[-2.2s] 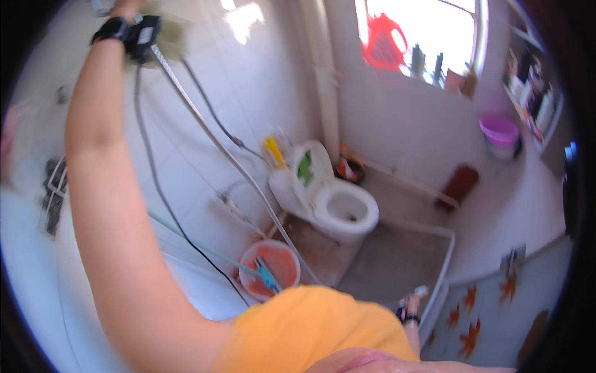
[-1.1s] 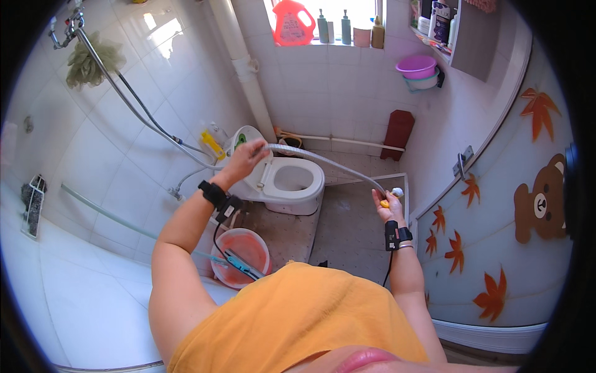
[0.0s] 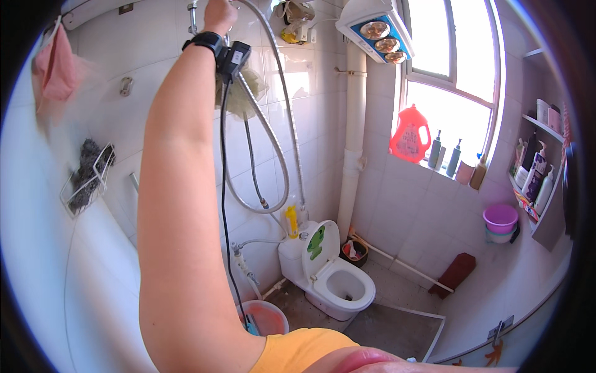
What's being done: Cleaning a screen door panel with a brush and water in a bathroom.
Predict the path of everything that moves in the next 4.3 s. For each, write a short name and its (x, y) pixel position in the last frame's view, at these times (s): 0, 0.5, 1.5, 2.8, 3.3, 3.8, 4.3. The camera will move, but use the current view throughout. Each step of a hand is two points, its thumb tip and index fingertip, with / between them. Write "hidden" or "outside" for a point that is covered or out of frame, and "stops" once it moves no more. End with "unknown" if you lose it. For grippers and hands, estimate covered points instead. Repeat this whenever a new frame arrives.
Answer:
metal shower hose: (275, 140) (228, 169) (271, 232) hidden hidden hidden hidden
yellow scrub brush: (399, 364) (390, 367) outside outside (349, 367) (333, 369) outside
framed mesh screen panel: (396, 334) (396, 334) (396, 334) outside outside outside outside
left hand: (224, 6)/(226, 2) (209, 19)/(214, 9) (345, 329)/(347, 325) outside (301, 364)/(299, 361) (291, 364)/(291, 363) (297, 366)/(295, 362)
right hand: (397, 363)/(393, 366) (382, 367)/(376, 370) outside outside (352, 372)/(353, 367) outside outside/(331, 372)

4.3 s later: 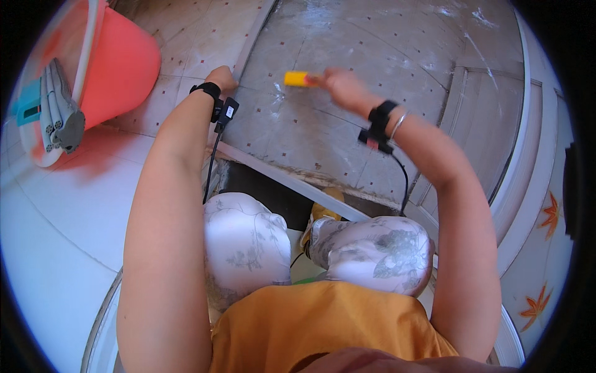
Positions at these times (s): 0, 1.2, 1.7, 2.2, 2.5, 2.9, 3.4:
yellow scrub brush: (301, 79) (298, 63) (330, 55) (497, 55) (506, 81) (524, 98) (533, 97)
framed mesh screen panel: (372, 89) (376, 89) (380, 86) (394, 81) (383, 64) (382, 62) (383, 58)
left hand: (235, 81)/(228, 76) (245, 77)/(233, 74) (242, 78)/(235, 75) (252, 71)/(237, 79) (239, 66)/(231, 72) (237, 68)/(231, 72) (221, 46)/(214, 51)
right hand: (328, 69)/(321, 65) (327, 43)/(320, 37) (365, 51)/(355, 42) (505, 83)/(505, 75) (517, 111)/(522, 106) (522, 118)/(521, 117) (523, 113)/(524, 106)

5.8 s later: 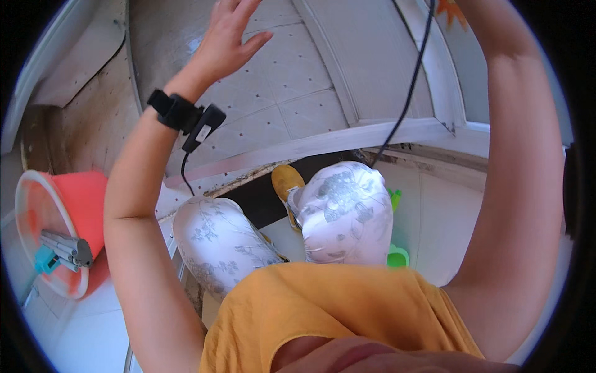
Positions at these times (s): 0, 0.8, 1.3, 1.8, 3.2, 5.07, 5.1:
yellow scrub brush: hidden hidden (384, 106) (366, 116) (379, 42) (378, 57) (377, 56)
framed mesh screen panel: (270, 65) (290, 93) (293, 75) (265, 29) (239, 11) (202, 32) (199, 31)
left hand: (277, 15)/outside (390, 0)/(403, 2) outside outside outside (146, 159)/(149, 162) (144, 161)/(147, 163)

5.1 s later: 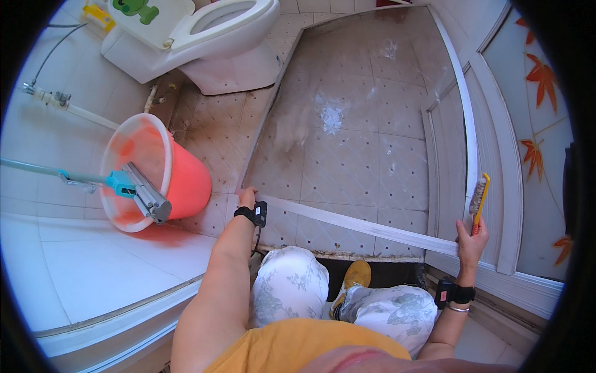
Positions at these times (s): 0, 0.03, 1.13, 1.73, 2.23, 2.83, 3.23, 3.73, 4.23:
yellow scrub brush: (480, 200) (479, 199) (298, 164) (290, 170) (281, 164) (280, 167) (286, 153) (287, 149) (292, 211)
framed mesh screen panel: (359, 117) (357, 115) (361, 147) (358, 148) (357, 151) (362, 153) (361, 153) (360, 149) (353, 154)
left hand: (257, 186)/(258, 190) (254, 186)/(255, 190) (279, 213)/(281, 219) (285, 210)/(291, 211) (282, 211)/(287, 213) (287, 210)/(291, 212) (288, 213)/(291, 213) (284, 212)/(287, 213) (280, 215)/(282, 216)
right hand: (460, 220)/(471, 211) (459, 219)/(469, 209) (311, 169)/(302, 163) (304, 166)/(294, 164) (291, 188)/(285, 188) (299, 155)/(289, 155) (307, 142)/(298, 141) (303, 158)/(297, 157) (313, 192)/(304, 194)

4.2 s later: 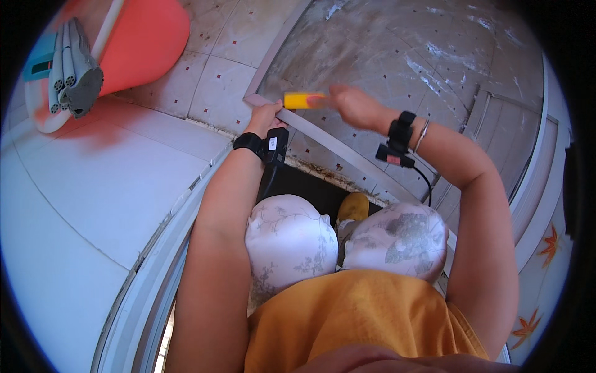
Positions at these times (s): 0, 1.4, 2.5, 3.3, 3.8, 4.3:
yellow scrub brush: (303, 101) (381, 48) (287, 96) (286, 86) (323, 37) outside
framed mesh screen panel: (410, 75) (417, 84) (408, 78) (415, 79) (429, 81) (420, 73)
left hand: (280, 97)/(281, 99) (286, 96)/(286, 98) (271, 97)/(275, 97) (274, 97)/(281, 97) (284, 94)/(292, 95) (276, 96)/(287, 100)
right hand: (343, 89)/(329, 86) (394, 76)/(385, 62) (324, 110)/(303, 100) (317, 69)/(304, 68) (362, 25)/(351, 20) (380, 9)/outside

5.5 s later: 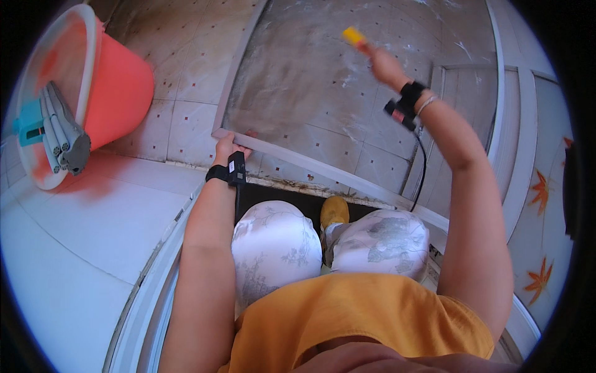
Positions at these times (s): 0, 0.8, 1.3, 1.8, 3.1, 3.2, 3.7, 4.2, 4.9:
yellow scrub brush: (357, 40) (401, 64) (350, 97) (340, 137) (370, 86) (325, 126) (365, 129) (429, 94) (398, 132)
framed mesh screen panel: (368, 75) (367, 81) (346, 71) (348, 62) (365, 52) (360, 47) (372, 49) (372, 65) (360, 74)
left hand: (228, 131)/(239, 128) (226, 129)/(234, 129) (219, 130)/(229, 134) (231, 129)/(238, 128) (237, 125)/(244, 125) (229, 127)/(237, 128) (229, 130)/(232, 128) (227, 125)/(233, 125) (220, 128)/(226, 128)
right hand: (360, 73)/(346, 59) (399, 99)/(389, 82) (371, 133)/(360, 123) (371, 144)/(366, 136) (366, 119)/(357, 109) (351, 129)/(342, 123) (403, 120)/(396, 112) (456, 108)/(451, 99) (421, 152)/(420, 145)

